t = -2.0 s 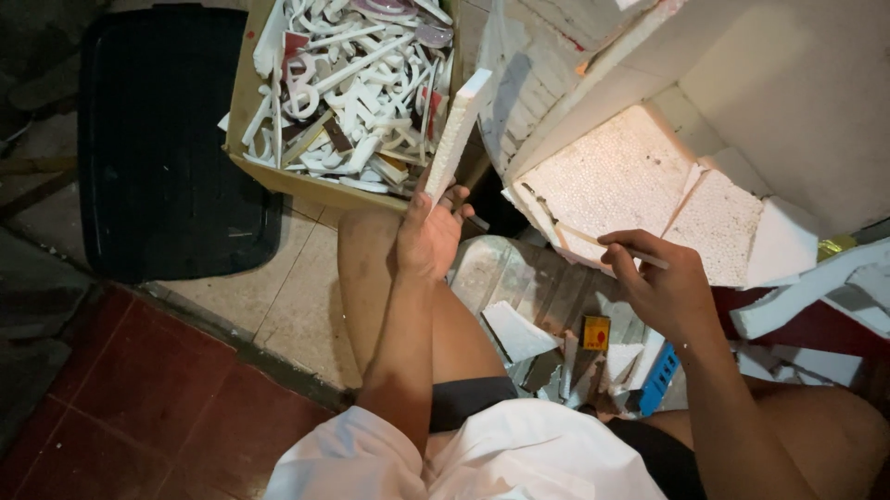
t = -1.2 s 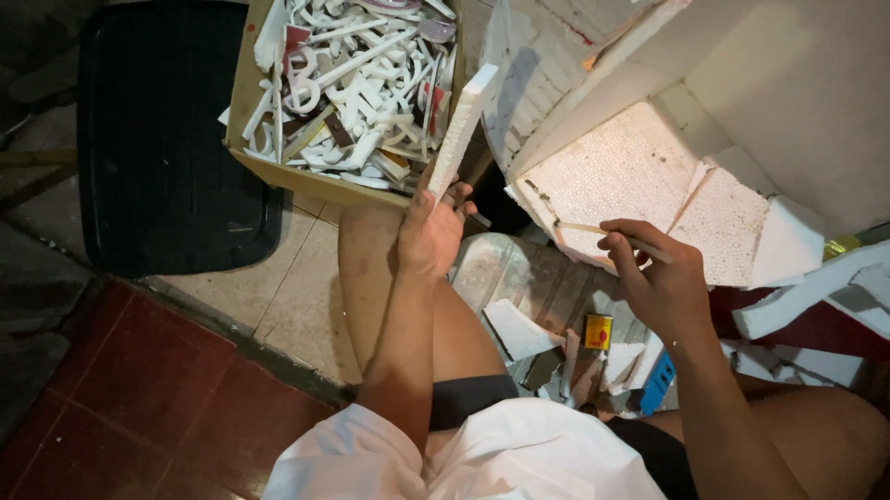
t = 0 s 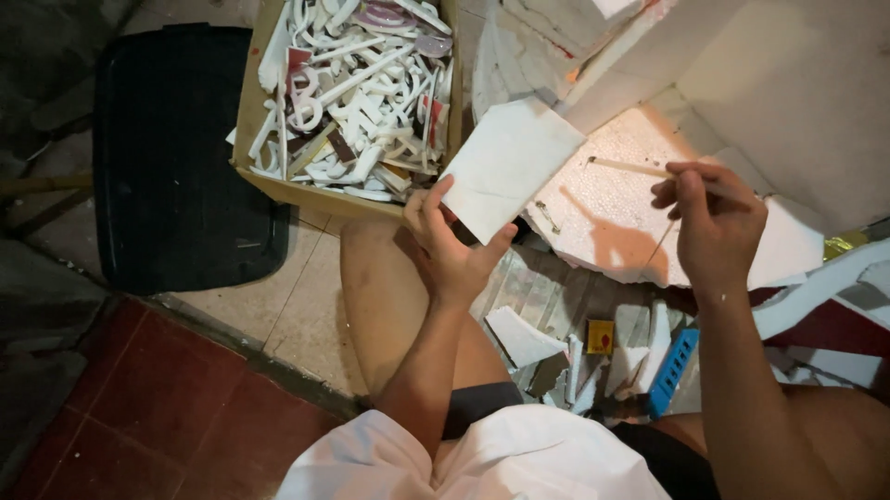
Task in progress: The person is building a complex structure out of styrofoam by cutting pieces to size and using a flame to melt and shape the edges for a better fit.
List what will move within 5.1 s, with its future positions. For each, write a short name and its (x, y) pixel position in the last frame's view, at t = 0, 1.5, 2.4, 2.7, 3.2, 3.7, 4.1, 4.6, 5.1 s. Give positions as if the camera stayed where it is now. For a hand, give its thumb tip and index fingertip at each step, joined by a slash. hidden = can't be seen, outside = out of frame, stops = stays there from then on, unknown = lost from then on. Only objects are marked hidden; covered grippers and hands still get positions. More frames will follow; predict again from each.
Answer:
small flat white styrofoam piece: (510, 167) (489, 157) (530, 178) (581, 204) (575, 192) (575, 190) (576, 191) (570, 196) (566, 195)
thin glue stick with burnt tip: (654, 171) (635, 166) (685, 152) (746, 190) (864, 265) (860, 275) (852, 280) (842, 289) (825, 288)
left hand: (509, 227)/(447, 180) (487, 216)/(434, 179) (528, 238)/(465, 187) (574, 261)/(530, 208) (568, 239)/(537, 195) (571, 237)/(534, 194) (551, 224)/(541, 190) (551, 232)/(538, 199) (541, 222)/(495, 216)
right hand: (684, 176)/(673, 171) (642, 162)/(645, 159) (729, 147)/(726, 152) (888, 210)/(876, 197) outside outside/(887, 287) outside/(873, 290) (887, 305)/(855, 291) (875, 307)/(844, 293)

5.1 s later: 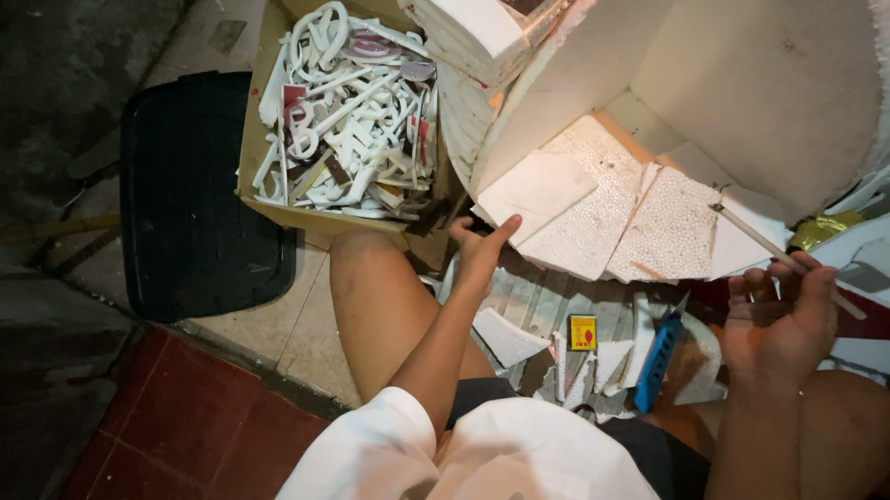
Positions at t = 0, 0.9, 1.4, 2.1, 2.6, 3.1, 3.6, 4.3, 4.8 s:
small flat white styrofoam piece: (537, 193) (537, 191) (536, 191) (530, 187) (524, 180) (527, 181) (533, 179) (522, 177) (529, 170)
thin glue stick with burnt tip: (784, 260) (771, 269) (774, 270) (768, 271) (779, 267) (835, 280) outside outside outside
left hand: (513, 222)/(474, 220) (513, 214)/(505, 220) (497, 196)/(510, 215) (486, 187)/(500, 206) (491, 199)/(491, 210) (479, 200)/(492, 212) (518, 231)/(483, 205) (473, 196)/(495, 193) (482, 187)/(500, 188)
right hand: (832, 273)/(804, 262) (812, 278)/(788, 268) (816, 279)/(789, 268) (807, 281)/(780, 269) (819, 281)/(789, 268) (884, 306)/(857, 288) outside outside outside

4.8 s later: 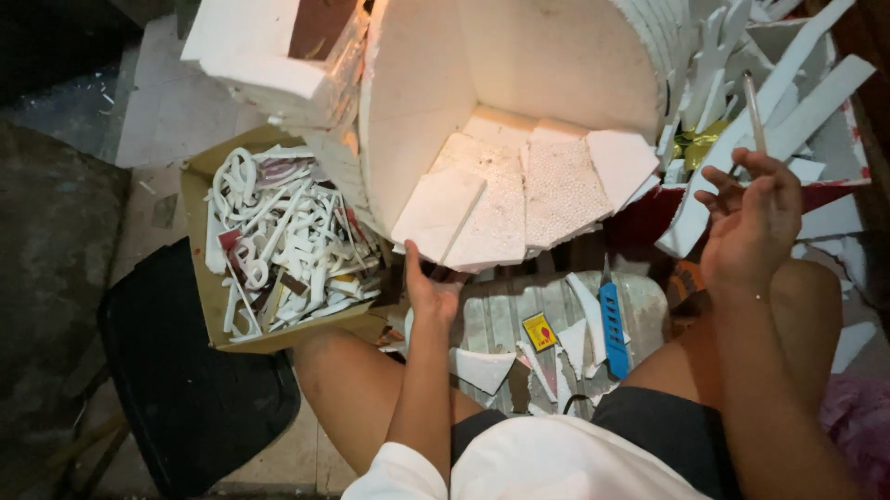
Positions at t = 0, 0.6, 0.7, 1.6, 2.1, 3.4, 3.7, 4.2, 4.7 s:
small flat white styrofoam piece: (438, 214) (444, 210) (444, 217) (453, 226) (455, 230) (454, 222) stops
thin glue stick with burnt tip: (758, 136) (734, 148) (736, 143) outside outside outside outside outside (535, 24)
left hand: (406, 243)/(430, 236) (410, 238)/(434, 232) (407, 243)/(434, 235) (401, 268)/(411, 258) (407, 266)/(420, 260) (429, 270)/(388, 266) (471, 261)/(433, 233) (467, 256)/(436, 231) (471, 248)/(434, 221)
right hand: (767, 177)/(760, 158) (726, 188)/(734, 165) (734, 186)/(740, 162) outside outside outside outside outside (618, 166)/(611, 174)

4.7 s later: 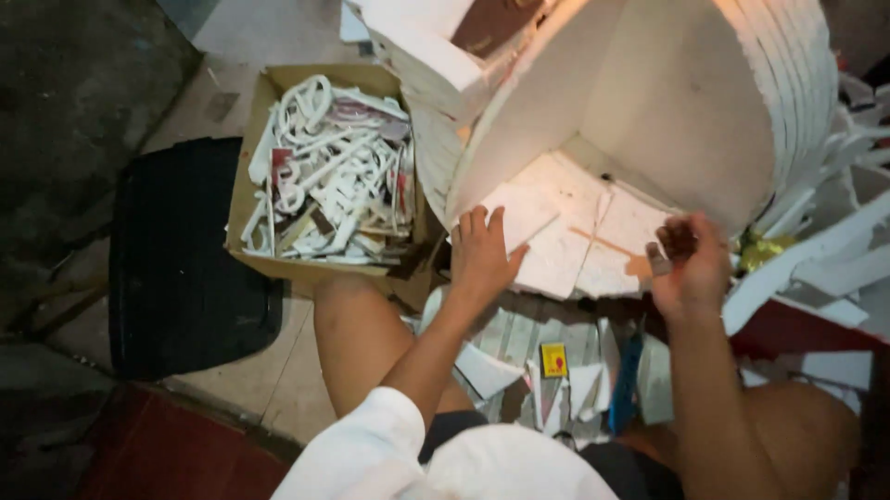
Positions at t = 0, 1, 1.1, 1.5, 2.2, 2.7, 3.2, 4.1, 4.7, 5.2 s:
thin glue stick with burnt tip: (699, 59) (623, 228) (622, 228) (623, 231) (617, 231) (613, 231) (608, 233) (611, 228) (605, 211) (624, 197)
left hand: (526, 250)/(500, 212) (537, 233)/(507, 203) (536, 233)/(508, 204) (540, 237)/(502, 204) (538, 235)/(504, 206) (538, 234)/(504, 206) (537, 233)/(503, 205) (539, 233)/(505, 205) (541, 233)/(509, 206) (539, 235)/(523, 208)
right hand: (702, 220)/(693, 225) (649, 225)/(649, 237) (647, 224)/(647, 236) (651, 227)/(648, 241) (642, 225)/(640, 241) (632, 224)/(629, 241) (614, 228)/(617, 239) (606, 235)/(610, 226) (619, 201)/(616, 212) (653, 184)/(647, 195)

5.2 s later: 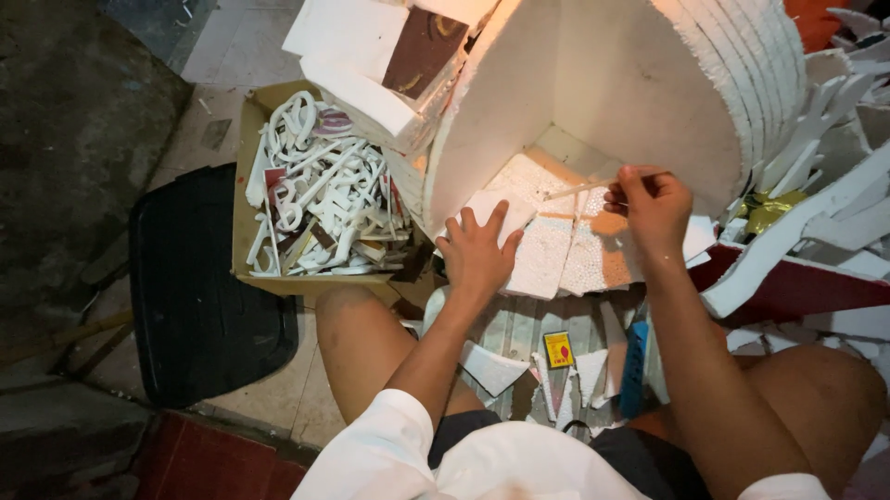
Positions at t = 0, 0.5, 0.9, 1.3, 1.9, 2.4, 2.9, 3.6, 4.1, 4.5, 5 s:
thin glue stick with burnt tip: (601, 185) (670, 170) (676, 172) (698, 174) (716, 179) (729, 196) (749, 233) (749, 259) (745, 266) (755, 262) (764, 262)
left hand: (521, 232)/(502, 206) (526, 240)/(503, 201) (536, 248)/(525, 204) (545, 286)/(527, 208) (522, 294)/(528, 213) (525, 297)/(527, 213) (526, 299)/(516, 215) (530, 303)/(518, 218) (535, 298)/(524, 215) (530, 306)/(521, 233) (434, 258)/(428, 252)
right hand: (628, 168)/(625, 179) (702, 160)/(695, 163) (715, 164)/(708, 164) (743, 171)/(733, 173) (764, 179)/(746, 181) (770, 198)/(753, 203) (787, 237)/(769, 240) (793, 267)/(776, 268) (786, 274)/(770, 275) (788, 277)/(777, 273) (794, 287)/(785, 279)

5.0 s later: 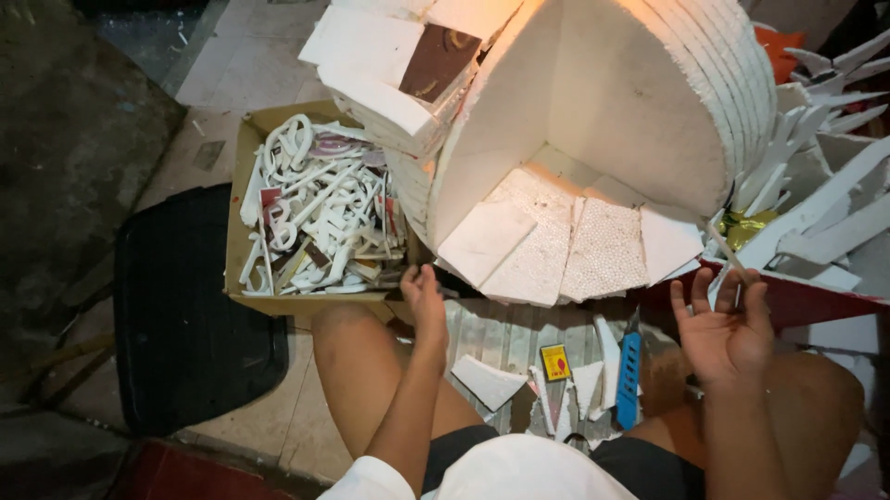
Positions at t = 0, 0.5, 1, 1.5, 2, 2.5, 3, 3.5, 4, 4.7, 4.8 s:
thin glue stick with burnt tip: (734, 261) (771, 259) (722, 222) (705, 212) (692, 221) (693, 220) (737, 204) (730, 210) (727, 179) (699, 239) (696, 240)
large curved styrofoam structure: (547, 142) (547, 142) (539, 132) (540, 134) (536, 137) stops
left hand: (426, 269)/(419, 264) (428, 256)/(454, 256) (431, 248)/(459, 245) (434, 240)/(447, 234) (441, 247)/(441, 242) (447, 258)/(451, 260) (446, 264)/(422, 263) (438, 263)/(408, 261) (488, 276)/(482, 262) (524, 245)/(511, 210) (523, 246)/(512, 213)
right hand: (763, 283)/(754, 276) (782, 278)/(772, 272) (756, 236)/(729, 241) (737, 224)/(708, 212) (720, 223)/(710, 218) (728, 224)/(723, 220) (778, 208)/(770, 224) (775, 217)/(773, 222) (764, 246)/(773, 214) (742, 284)/(744, 268) (740, 284)/(742, 269)

